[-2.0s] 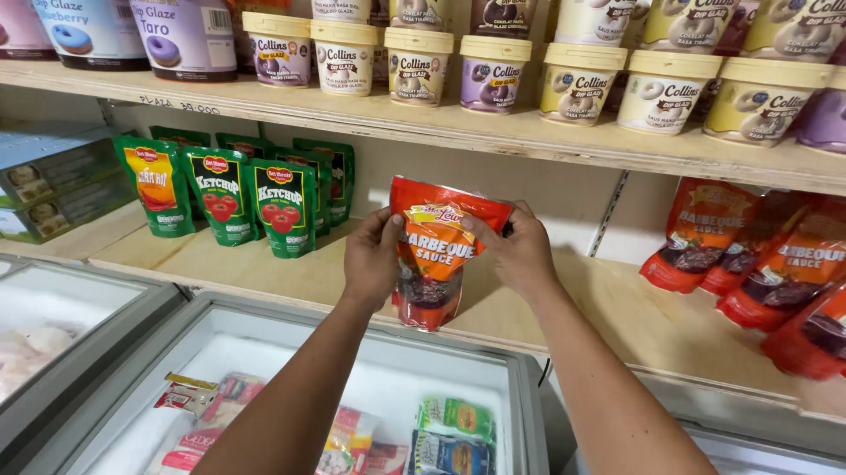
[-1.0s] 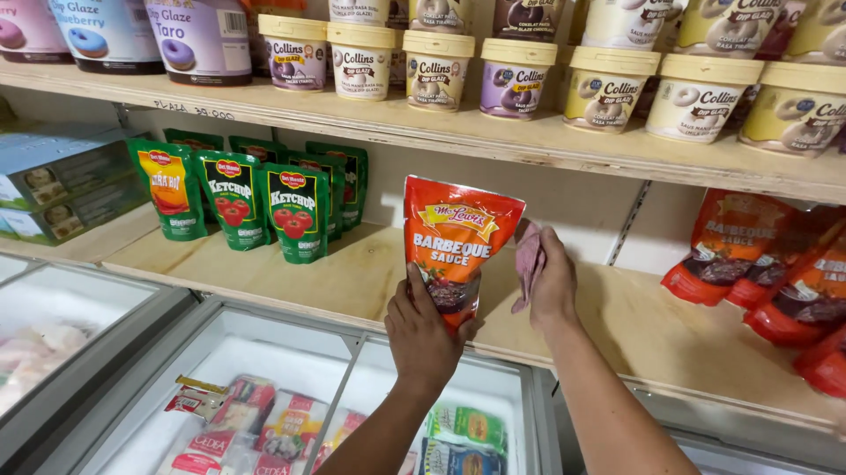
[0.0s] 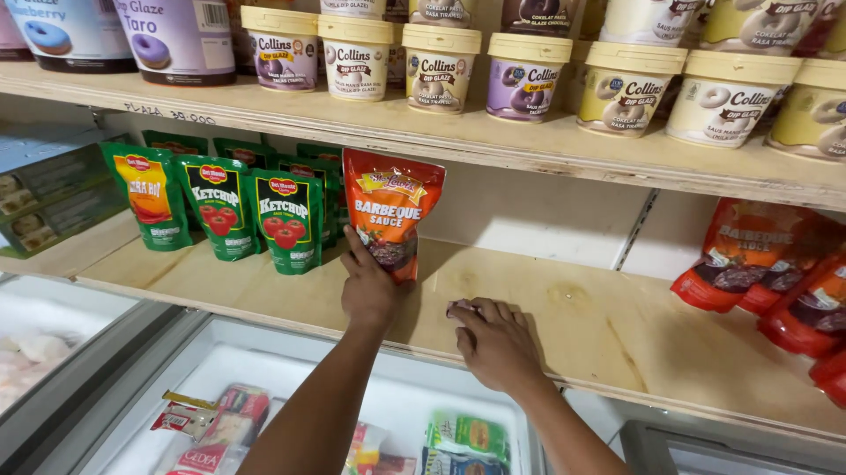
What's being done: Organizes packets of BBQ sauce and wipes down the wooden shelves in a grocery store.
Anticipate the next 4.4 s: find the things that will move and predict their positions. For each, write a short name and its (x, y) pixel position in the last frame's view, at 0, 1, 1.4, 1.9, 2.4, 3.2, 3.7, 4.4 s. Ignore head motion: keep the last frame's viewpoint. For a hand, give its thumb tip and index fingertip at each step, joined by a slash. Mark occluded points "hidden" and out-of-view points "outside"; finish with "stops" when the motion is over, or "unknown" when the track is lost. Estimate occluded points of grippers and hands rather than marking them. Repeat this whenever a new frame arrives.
red barbeque sauce pouch: (387, 214) (388, 203) (388, 195) (393, 191) (390, 202) (395, 216) stops
small pink cloth: (460, 307) (375, 332) (376, 329) (376, 331) (377, 330) (534, 369) (623, 369) (697, 367)
left hand: (408, 282)/(344, 231) (404, 270)/(346, 230) (405, 263)/(353, 228) (405, 258)/(361, 227) (402, 262)/(350, 240) (534, 339)/(518, 336) (618, 349)/(587, 349) (685, 349)/(651, 351)
right hand: (461, 332)/(452, 312) (386, 357)/(376, 339) (388, 355)/(374, 333) (390, 360)/(375, 334) (390, 363)/(373, 334) (517, 385)/(534, 325) (635, 371)/(626, 344) (697, 306)/(758, 289)

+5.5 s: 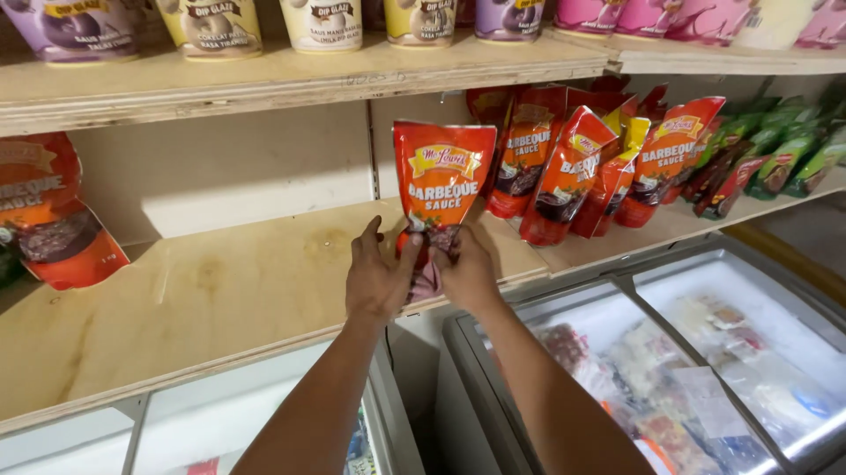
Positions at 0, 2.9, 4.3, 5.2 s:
small pink cloth: (423, 277) hidden outside outside
red barbeque sauce pouch: (440, 191) outside outside outside
left hand: (419, 242)/(381, 226) outside outside outside
right hand: (434, 252)/(446, 241) outside outside outside

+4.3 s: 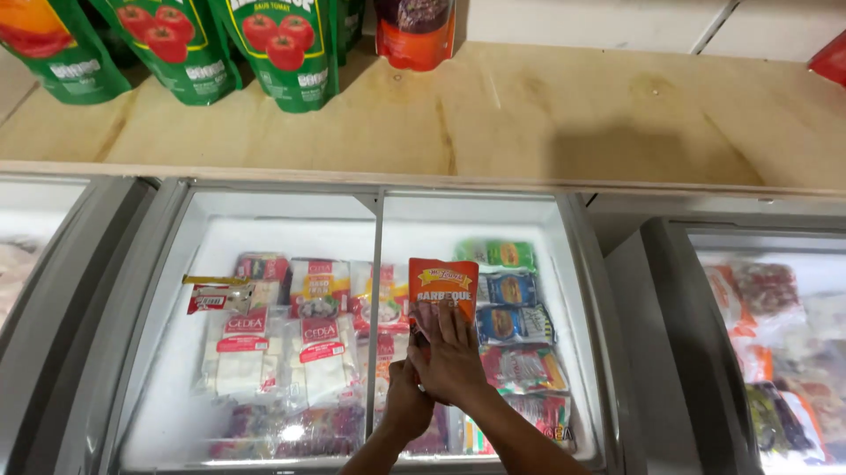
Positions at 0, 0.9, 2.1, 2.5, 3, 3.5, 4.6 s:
small pink cloth: (420, 330) (410, 316) hidden hidden (457, 312) (417, 297) hidden
red barbeque sauce pouch: (443, 301) (445, 346) (456, 319) (453, 350) (436, 345) (447, 340) (456, 287)
left hand: (439, 387)/(413, 342) (447, 410)/(412, 360) (467, 363)/(467, 368) (425, 329)/(442, 329) (452, 365)/(454, 352) (462, 381)/(461, 351) (444, 338)/(436, 314)
right hand: (412, 351)/(426, 310) (416, 344)/(402, 317) (470, 347)/(452, 362) (482, 341)/(465, 342) (467, 340)/(460, 308) (421, 337)/(398, 299) (435, 305)/(428, 312)

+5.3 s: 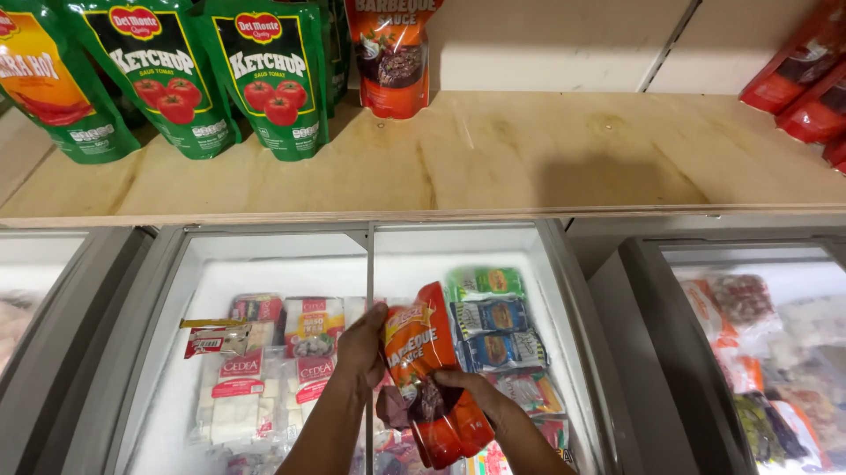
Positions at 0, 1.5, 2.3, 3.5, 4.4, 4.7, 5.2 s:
small pink cloth: (393, 406) hidden hidden (426, 122) (344, 92) (430, 106) (419, 134)
red barbeque sauce pouch: (431, 373) (444, 257) (413, 68) (394, 50) (388, 28) (394, 43) (397, 40)
left hand: (377, 309)/(393, 308) (402, 177)/(405, 174) outside (397, 138)/(358, 85) (389, 140)/(359, 89) stops
right hand: (440, 379)/(425, 379) (495, 217)/(505, 239) outside/(475, 4) (408, 135)/(429, 92) (387, 122)/(346, 73) (430, 148)/(432, 100) (408, 174)/(413, 156)

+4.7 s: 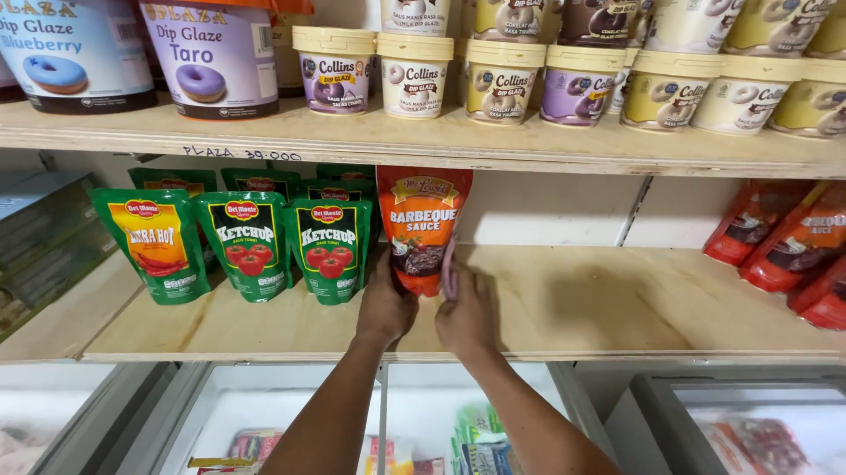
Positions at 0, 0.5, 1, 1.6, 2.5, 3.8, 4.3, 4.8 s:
small pink cloth: (449, 270) (439, 289) (440, 290) (446, 299) (489, 286) (517, 252) (576, 252) (634, 253)
left hand: (415, 295)/(391, 248) (415, 297)/(388, 251) (416, 299)/(387, 258) (428, 314)/(417, 305) (513, 313)/(474, 288) (525, 274)/(504, 264) (699, 308)/(693, 292) (638, 270)/(632, 256)
right hand: (449, 303)/(450, 266) (430, 322)/(434, 306) (428, 322)/(432, 311) (437, 332)/(454, 293) (707, 318)/(704, 286) (656, 352)/(643, 319) (761, 266)/(747, 260) (713, 328)/(706, 316)

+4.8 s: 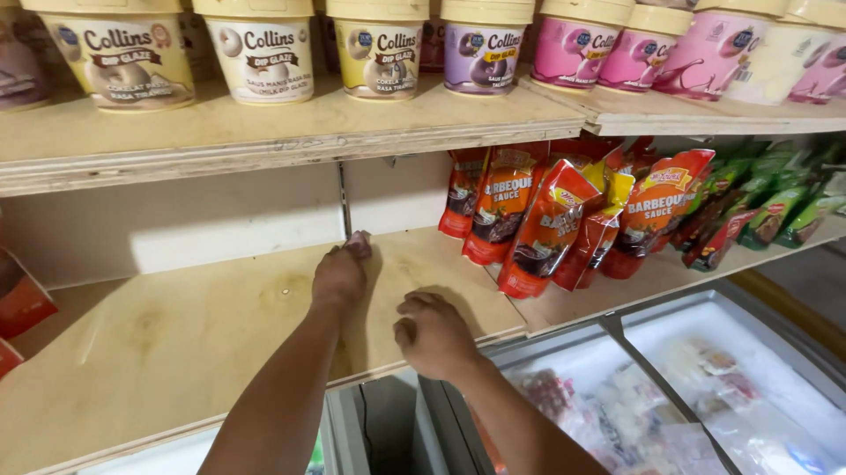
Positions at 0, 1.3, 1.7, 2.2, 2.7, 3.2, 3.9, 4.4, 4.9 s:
small pink cloth: (358, 244) (408, 323) (360, 298) (358, 326) hidden hidden hidden hidden hidden
red barbeque sauce pouch: (546, 231) (550, 223) (479, 232) (408, 245) (243, 279) (218, 286) (208, 285) (221, 283) (221, 278)
left hand: (360, 265)/(363, 247) (397, 325)/(423, 294) (372, 327)/(386, 303) (386, 354)/(366, 295) (240, 374)/(221, 339) (120, 231)/(114, 240) (97, 259)/(97, 259) (114, 274)/(98, 296) (131, 374)/(131, 380)
right hand: (399, 330)/(399, 315) (519, 253)/(580, 232) (453, 264)/(507, 239) (362, 285)/(438, 251) (203, 325)/(280, 260) (204, 214)/(213, 209) (208, 260)/(214, 256) (233, 264)/(235, 270) (259, 324)/(255, 325)

